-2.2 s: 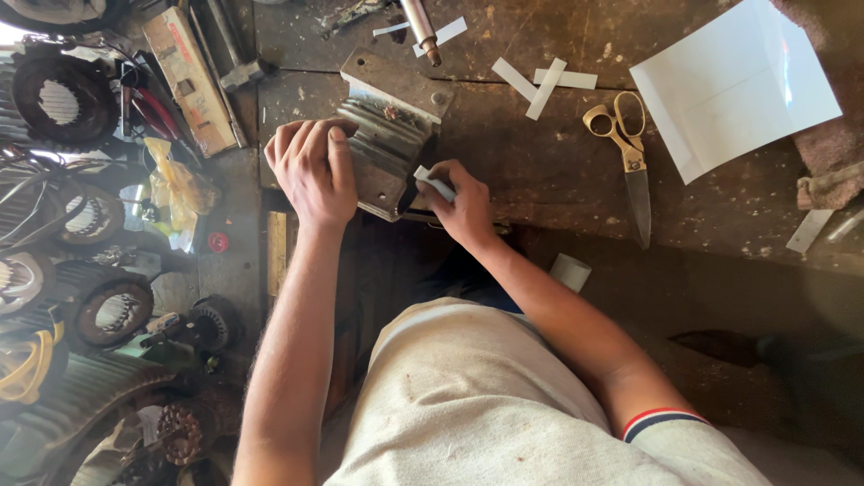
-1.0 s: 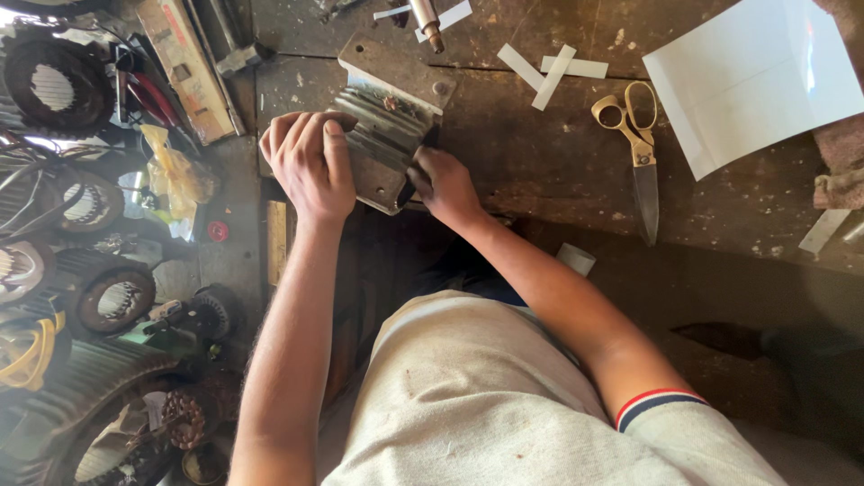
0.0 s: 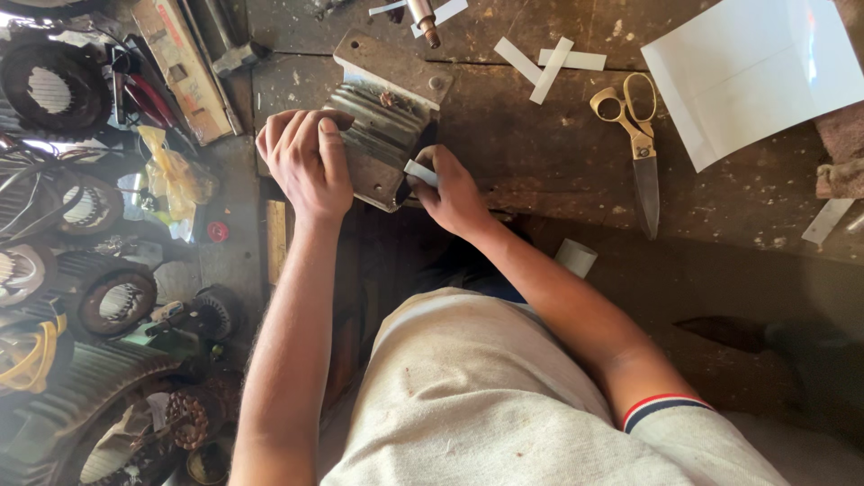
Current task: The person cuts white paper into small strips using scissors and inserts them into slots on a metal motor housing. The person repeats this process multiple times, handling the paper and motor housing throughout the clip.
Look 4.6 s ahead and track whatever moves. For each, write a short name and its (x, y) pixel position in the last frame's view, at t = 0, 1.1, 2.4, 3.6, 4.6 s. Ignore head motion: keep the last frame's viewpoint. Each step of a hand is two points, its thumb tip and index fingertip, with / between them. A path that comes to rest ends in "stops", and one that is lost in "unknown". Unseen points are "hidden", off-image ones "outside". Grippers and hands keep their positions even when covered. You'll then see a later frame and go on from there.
finned metal motor housing: (374, 126) (374, 124) (378, 122) (372, 115) (357, 118)
white paper strip: (551, 70) (551, 70) (551, 70) (551, 70) (585, 45)
left hand: (328, 118)/(345, 120) (329, 118)/(346, 121) (324, 164)/(330, 148) (321, 136)/(341, 117) (283, 53)/(313, 66)
right hand: (410, 179)/(419, 161) (404, 166)/(416, 153) (421, 164)/(430, 155) (383, 200)/(408, 194) (557, 111)/(561, 82)

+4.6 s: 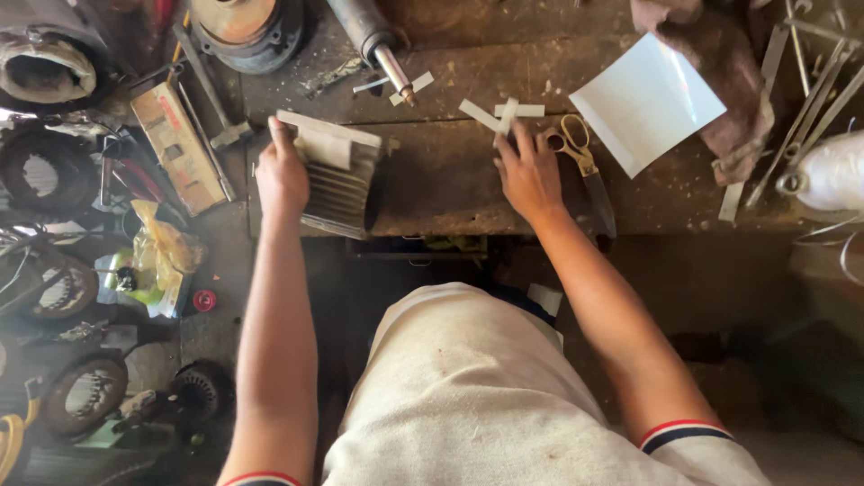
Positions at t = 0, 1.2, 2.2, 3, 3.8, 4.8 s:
finned metal motor housing: (332, 175) (308, 159) stops
white paper strip: (508, 117) hidden (479, 230) (480, 238) (486, 210) (505, 218)
left hand: (271, 120)/(289, 137) (468, 222)/(476, 209) (459, 242)/(454, 235) (465, 261)/(459, 226) (454, 223)/(448, 213) (472, 230)/(466, 216)
right hand: (498, 160)/(498, 139) (489, 234)/(489, 222) (483, 244)/(483, 234) (469, 241)/(474, 233) (473, 227)/(476, 213) (498, 223)/(500, 213)

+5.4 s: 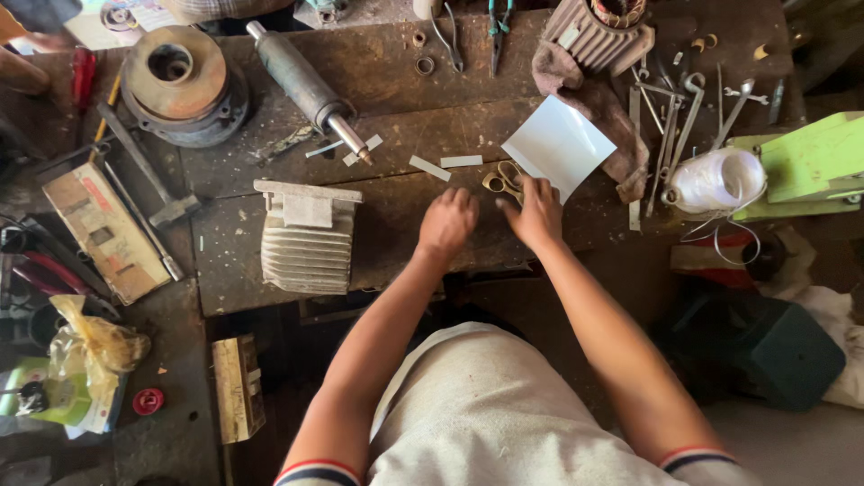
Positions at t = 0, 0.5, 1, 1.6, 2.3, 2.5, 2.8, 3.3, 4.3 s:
white paper strip: (470, 229) (463, 205) (470, 210) (479, 218) (481, 227) (488, 228) (475, 220) (459, 209) (449, 217)
brass-handled scissors: (520, 196) (513, 226) (521, 232) (516, 241) (519, 231) (519, 233) (520, 222) (514, 227) (511, 204)
left hand: (467, 220)/(469, 211) (473, 243)/(477, 212) (476, 244)/(482, 220) (484, 254)/(493, 241) (481, 240)/(468, 228) (485, 227)/(476, 219) (481, 207)/(478, 200) (468, 245)/(472, 218) (469, 241)/(475, 230)
right hand: (502, 203)/(519, 180) (490, 216)/(498, 212) (499, 221)/(501, 218) (494, 229)/(485, 228) (490, 220)/(495, 217) (493, 225)/(502, 222) (492, 228)/(510, 210) (488, 218)/(495, 211) (487, 197)/(502, 190)

